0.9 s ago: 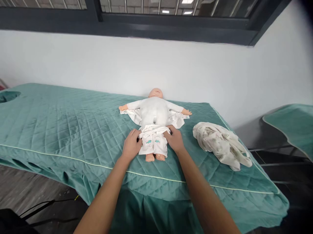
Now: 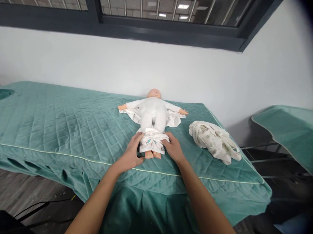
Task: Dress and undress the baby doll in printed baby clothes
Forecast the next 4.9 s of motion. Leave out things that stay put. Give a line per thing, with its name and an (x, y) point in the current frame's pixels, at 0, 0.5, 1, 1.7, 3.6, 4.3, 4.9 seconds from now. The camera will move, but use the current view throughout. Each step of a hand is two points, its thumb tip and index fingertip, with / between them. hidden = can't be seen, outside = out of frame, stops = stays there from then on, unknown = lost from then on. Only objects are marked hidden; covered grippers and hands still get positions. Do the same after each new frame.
baby doll with white cloth body: (154, 112) (154, 112) (154, 112) (154, 112) (150, 108) (110, 100) (107, 103)
white baby pants with teal print: (153, 141) (152, 142) (154, 152) (149, 167) (128, 148) (128, 148) (137, 139)
white baby shirt with teal print: (174, 118) (174, 118) (174, 118) (174, 118) (174, 118) (174, 118) (162, 116)
left hand: (143, 156)/(144, 133) (147, 154)/(146, 132) (139, 159)/(145, 141) (128, 176)/(132, 169) (146, 101)/(147, 106) (99, 99)/(100, 105) (137, 128)/(145, 122)
right hand: (162, 139)/(162, 139) (153, 157)/(158, 142) (166, 157)/(165, 152) (166, 175)/(164, 169) (153, 89)/(158, 94) (128, 90)/(133, 94) (155, 104)/(155, 105)

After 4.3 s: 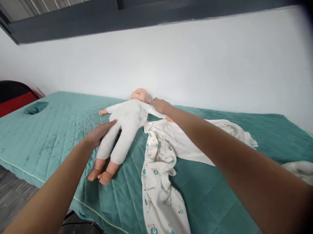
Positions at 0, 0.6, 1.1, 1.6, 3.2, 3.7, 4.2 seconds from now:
baby doll with white cloth body: (130, 118) (126, 131) stops
white baby pants with teal print: (160, 185) (179, 212) outside hidden hidden hidden hidden
white baby shirt with teal print: (196, 143) (213, 149) outside hidden hidden hidden hidden
left hand: (117, 120)/(119, 126) (175, 182)/(190, 170) (288, 214)/(291, 208) unknown
right hand: (154, 101)/(159, 105) (202, 130)/(199, 129) outside unknown

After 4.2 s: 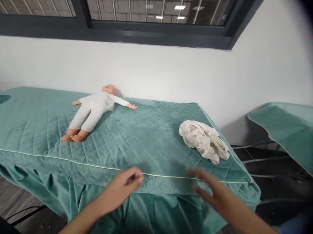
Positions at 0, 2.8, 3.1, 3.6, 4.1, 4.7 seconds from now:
cream baby shirt with faint print: (198, 136) (155, 134) (152, 129) (141, 121) (147, 123) (147, 137)
cream baby pants with faint print: (215, 149) (204, 143) (212, 147) stops
left hand: (143, 178)/(140, 186) (140, 122)/(140, 122) (150, 117)/(150, 115) (108, 102)/(118, 96) (115, 110)/(114, 107) (138, 132)/(141, 129)
right hand: (194, 185)/(193, 171) (201, 143)/(206, 129) (164, 126)/(164, 112) (148, 103)/(149, 102) (188, 113)/(180, 110) (152, 132)/(151, 127)

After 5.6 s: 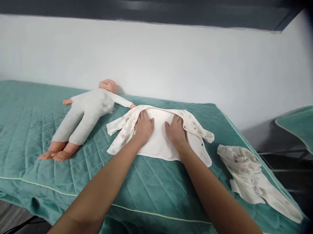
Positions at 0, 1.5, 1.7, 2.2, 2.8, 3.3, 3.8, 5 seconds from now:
cream baby shirt with faint print: (159, 134) (150, 134) (152, 136) (152, 135) (154, 137) (151, 137) (156, 136) (156, 136)
left hand: (152, 120)/(146, 110) (117, 137)/(118, 128) (114, 132)/(112, 121) (108, 120)/(111, 115) (116, 150)/(121, 139) (120, 144)/(125, 141) (127, 155)/(136, 145) (116, 147)/(120, 142)
right hand: (168, 122)/(175, 114) (156, 146)/(157, 131) (141, 126)/(144, 118) (138, 117)/(141, 112) (146, 118)/(146, 113) (146, 115)/(146, 112) (147, 120)/(150, 116) (175, 128)/(176, 120)

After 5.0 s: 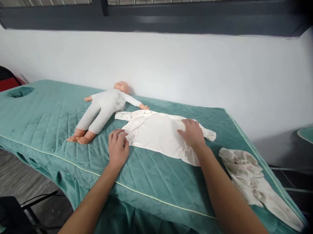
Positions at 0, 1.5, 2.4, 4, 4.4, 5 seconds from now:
baby doll with white cloth body: (107, 104) (107, 104) (107, 104) (109, 99) (135, 99) (168, 125)
left hand: (125, 138)/(128, 134) (124, 139)/(128, 135) outside/(19, 233) (94, 96)/(103, 105) (118, 99)/(126, 106) (157, 123)/(156, 132)
right hand: (179, 128)/(180, 121) (196, 127)/(195, 122) (133, 158)/(130, 151) unknown

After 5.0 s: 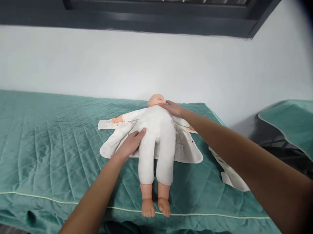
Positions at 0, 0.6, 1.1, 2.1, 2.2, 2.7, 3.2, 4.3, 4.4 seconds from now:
baby doll with white cloth body: (157, 127) (153, 131) (152, 128) (152, 129) (151, 130) (152, 127) (160, 127) stops
cream baby shirt with faint print: (179, 143) (133, 142) (131, 136) (132, 138) (132, 138) (133, 137) (134, 136) (150, 120) (151, 121)
left hand: (147, 128)/(147, 137) (131, 124)/(128, 122) (122, 117)/(122, 117) (123, 117)/(124, 118) (125, 117)/(125, 118) (130, 119)/(127, 120) (132, 120)/(129, 122) (155, 137)/(163, 129) (140, 141)/(146, 129)
right hand: (160, 103)/(164, 102) (129, 121)/(132, 115) (130, 116)/(135, 113) (133, 120)/(139, 117) (132, 120)/(139, 118) (145, 110)/(146, 107) (177, 115)/(175, 114) (161, 121)/(162, 113) (161, 122)/(162, 113)

